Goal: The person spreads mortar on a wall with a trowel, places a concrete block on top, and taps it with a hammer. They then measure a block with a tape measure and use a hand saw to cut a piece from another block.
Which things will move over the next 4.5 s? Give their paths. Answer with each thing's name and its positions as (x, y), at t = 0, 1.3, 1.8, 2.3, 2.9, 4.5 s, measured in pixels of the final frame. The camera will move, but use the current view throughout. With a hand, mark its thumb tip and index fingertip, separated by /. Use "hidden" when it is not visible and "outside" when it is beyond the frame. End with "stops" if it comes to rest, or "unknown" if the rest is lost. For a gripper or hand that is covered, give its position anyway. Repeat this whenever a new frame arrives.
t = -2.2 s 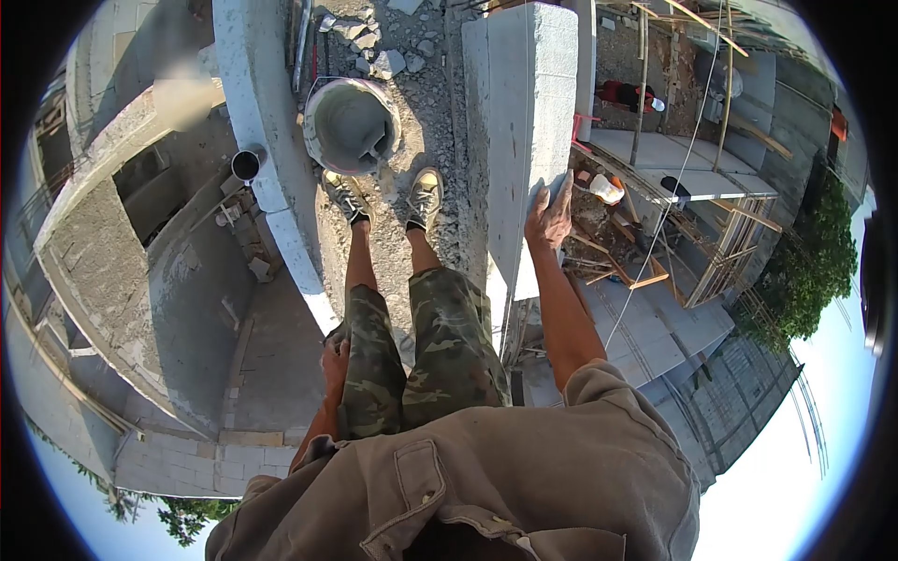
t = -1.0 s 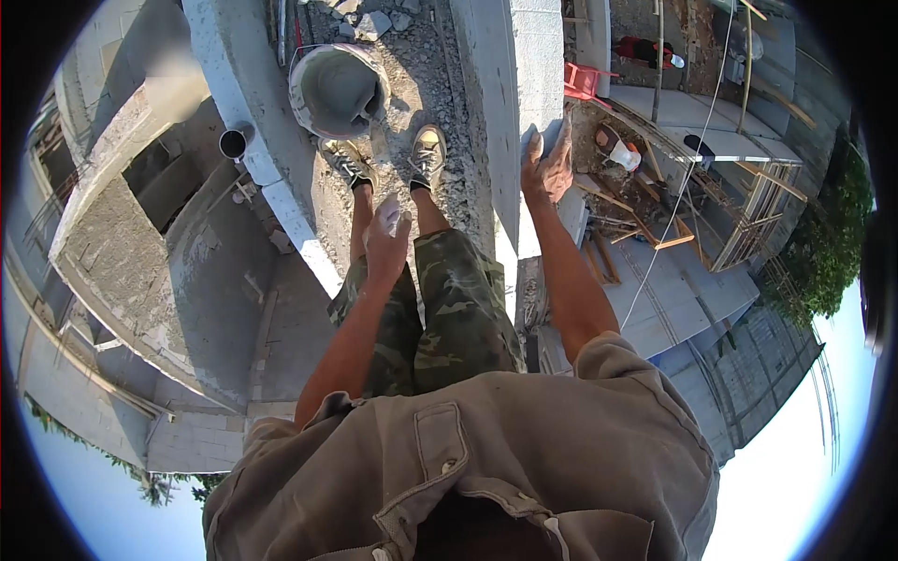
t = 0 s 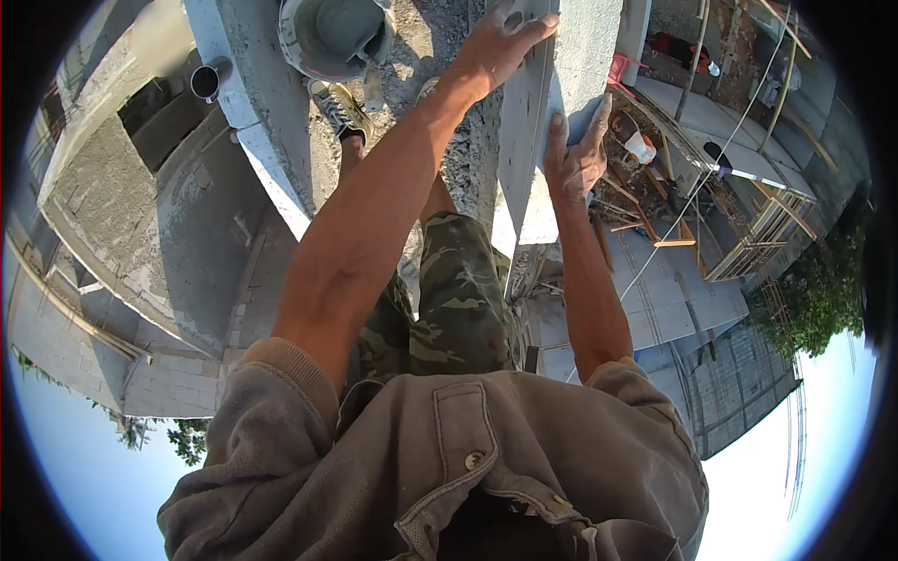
large light-grey concrete block: (561, 84) (552, 30) (566, 34) (565, 33) (584, 19) (545, 91)
left hand: (535, 25)/(505, 3) (462, 37)/(444, 43) (470, 47)/(456, 53) (482, 89)/(466, 91) (581, 50)/(524, 6) (568, 60)/(514, 7)
right hand: (553, 116)/(612, 98) (555, 113)/(613, 102) (554, 115)/(613, 103) (555, 117)/(609, 104) (547, 121)/(608, 106) (595, 121)/(614, 108)

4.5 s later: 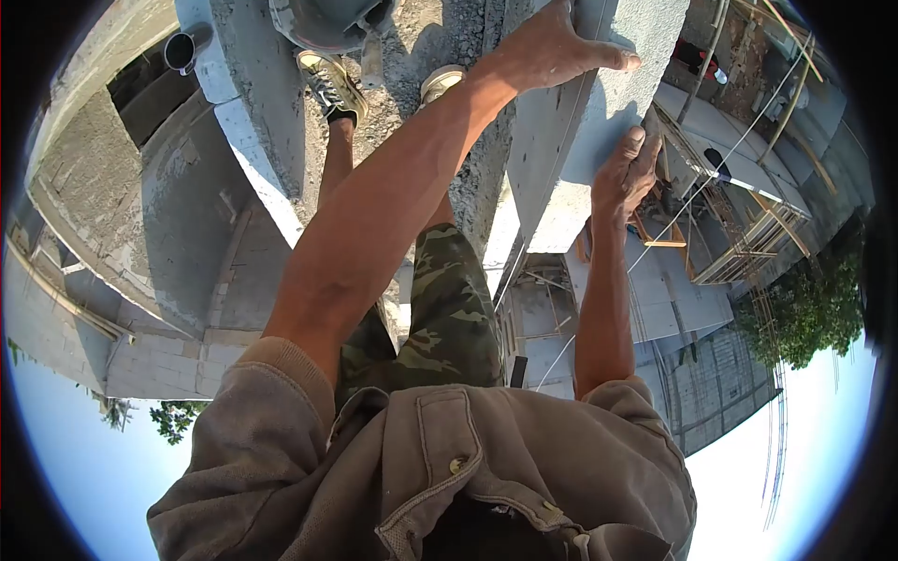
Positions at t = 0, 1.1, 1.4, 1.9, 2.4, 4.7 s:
large light-grey concrete block: (596, 84) (562, 155) (561, 145) (576, 73) (627, 41) (627, 41)
left hand: (625, 53)/outside (627, 62)/(590, 4) (638, 60)/(601, 4) (600, 77)/(552, 29) (237, 161)/(249, 166) unknown
right hand: (643, 129)/(657, 115) (623, 153)/(653, 129) (624, 145)/(642, 126) (619, 136)/(642, 126) (626, 110)/(636, 103) unknown

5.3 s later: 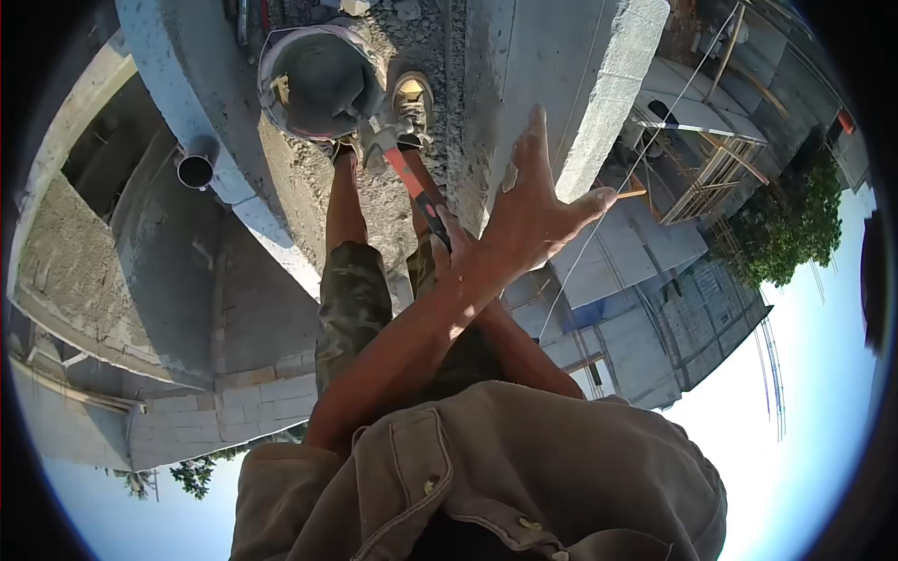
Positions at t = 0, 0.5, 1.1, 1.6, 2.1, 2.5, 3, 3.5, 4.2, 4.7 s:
claw hammer with orange handle: (404, 174) (474, 205) (473, 220) (482, 292) (587, 352) (562, 329) (566, 301) (548, 290) (584, 281) (578, 301)
left hand: (601, 191)/(531, 114) (578, 180)/(546, 135) (575, 181)/(545, 136) (594, 143)/(557, 82) (556, 116)/(553, 71) (576, 155)/(569, 128) (600, 163)/(551, 106) (604, 155)/(533, 80) (602, 105)/(535, 69) (624, 124)/(550, 84)
right hand: (435, 242)/(450, 205) (480, 260)/(489, 236) (498, 278)/(501, 259) (495, 295)/(503, 285) (532, 338)/(527, 339) (525, 318)/(528, 317) (532, 305)/(538, 300) (524, 292)/(530, 289) (557, 296)/(557, 284) (546, 317)/(562, 306)

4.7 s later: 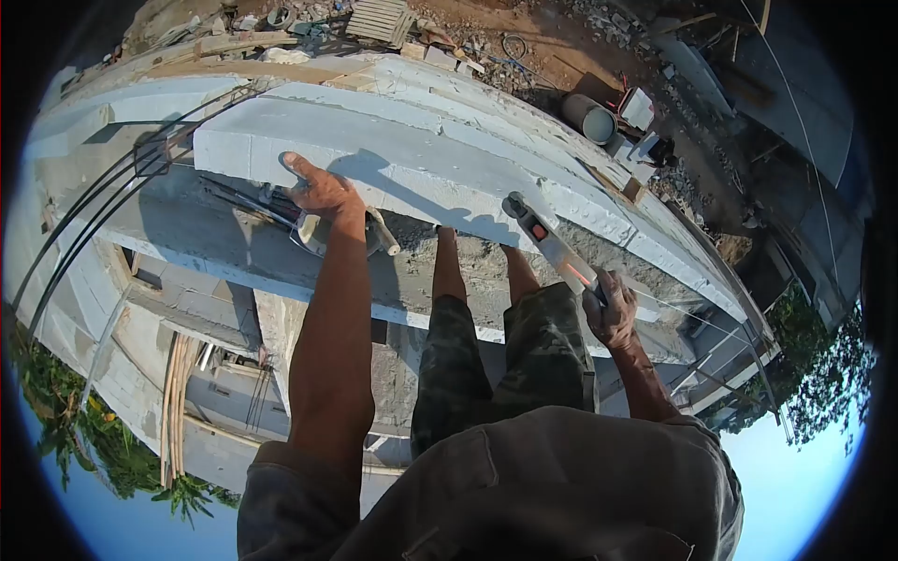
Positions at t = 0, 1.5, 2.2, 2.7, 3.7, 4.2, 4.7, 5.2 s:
claw hammer with orange handle: (561, 255) (525, 292) (495, 279) (544, 270) (232, 220) (288, 138) (448, 203) (441, 183)
left hand: (286, 150)/(295, 172) (338, 169)/(367, 191) (342, 163)/(356, 194) (340, 169)/(359, 200) (296, 229)/(301, 176) (303, 161)/(304, 157) (297, 165)/(304, 170) (429, 287)/(439, 277)
right hand: (584, 290)/(592, 264) (562, 321)/(559, 300) (541, 311)/(543, 291) (574, 301)/(579, 279) (288, 239)/(285, 203) (306, 180)/(316, 154) (448, 300)/(450, 282) (454, 223)/(460, 210)

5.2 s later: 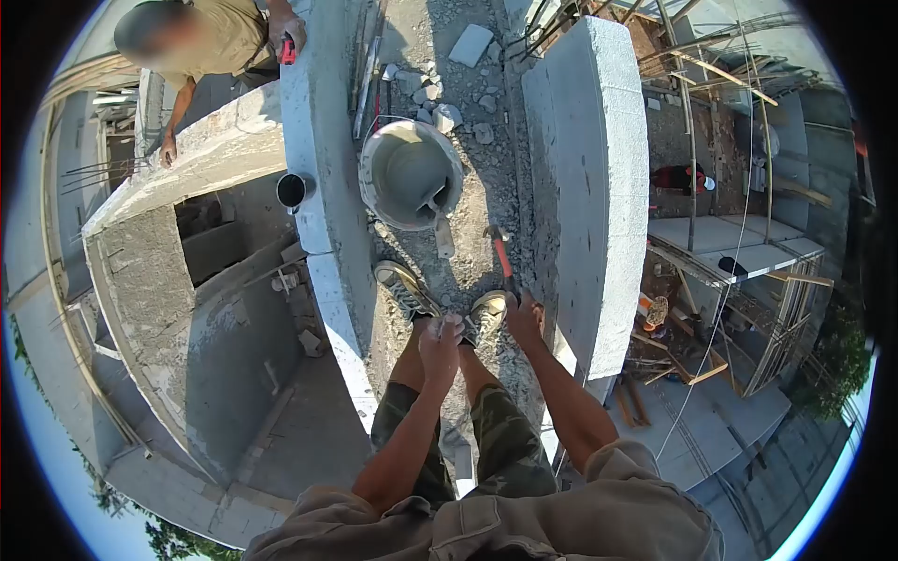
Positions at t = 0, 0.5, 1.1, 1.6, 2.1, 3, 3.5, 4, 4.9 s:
claw hammer with orange handle: (502, 258) (488, 138) stops
mortar trowel: (436, 210) (443, 204) (508, 283) (507, 255) (525, 388) (584, 87) (573, 104) (576, 214) (608, 288)
left hand: (448, 317)/(457, 319) (441, 284)/(448, 281) (408, 265)/(416, 262) (429, 269)/(436, 267) (444, 295)/(445, 294) (422, 423)/(408, 406) (418, 415)/(407, 402) unknown
right hand: (510, 297)/(519, 293) (430, 230)/(451, 219) (492, 330)/(507, 329) (476, 304)/(489, 300) (513, 414)/(526, 388) (598, 139)/(602, 134) (585, 172)/(599, 158) (595, 280)/(602, 262) (621, 333)/(619, 328)

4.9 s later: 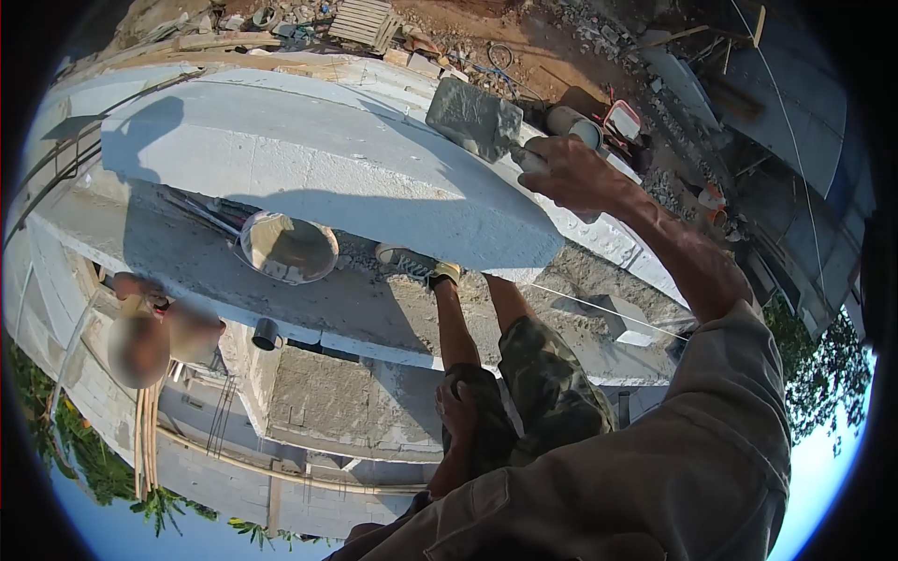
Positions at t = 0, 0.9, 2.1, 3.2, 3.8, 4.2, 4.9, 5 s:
mortar trowel: (484, 123) (284, 273) (333, 258) (313, 241) stops
red and black tape measure: hidden (151, 315) (151, 315) (151, 315) (151, 315) (151, 315) (163, 295) (160, 288)
left hand: (463, 384)/(451, 377) (472, 387)/(456, 379) (414, 397)/(404, 390) (401, 394)/(392, 387) (289, 361)/(287, 352) (178, 303)/(192, 301) (172, 288)/(175, 280) (168, 278)/(171, 279)
right hand: (528, 179)/(532, 162) (324, 266)/(325, 255) (358, 297)/(345, 276) (325, 328)/(319, 318) (294, 264)/(303, 256) (287, 224)/(307, 206) (155, 284)/(152, 275) (162, 285)/(157, 278)

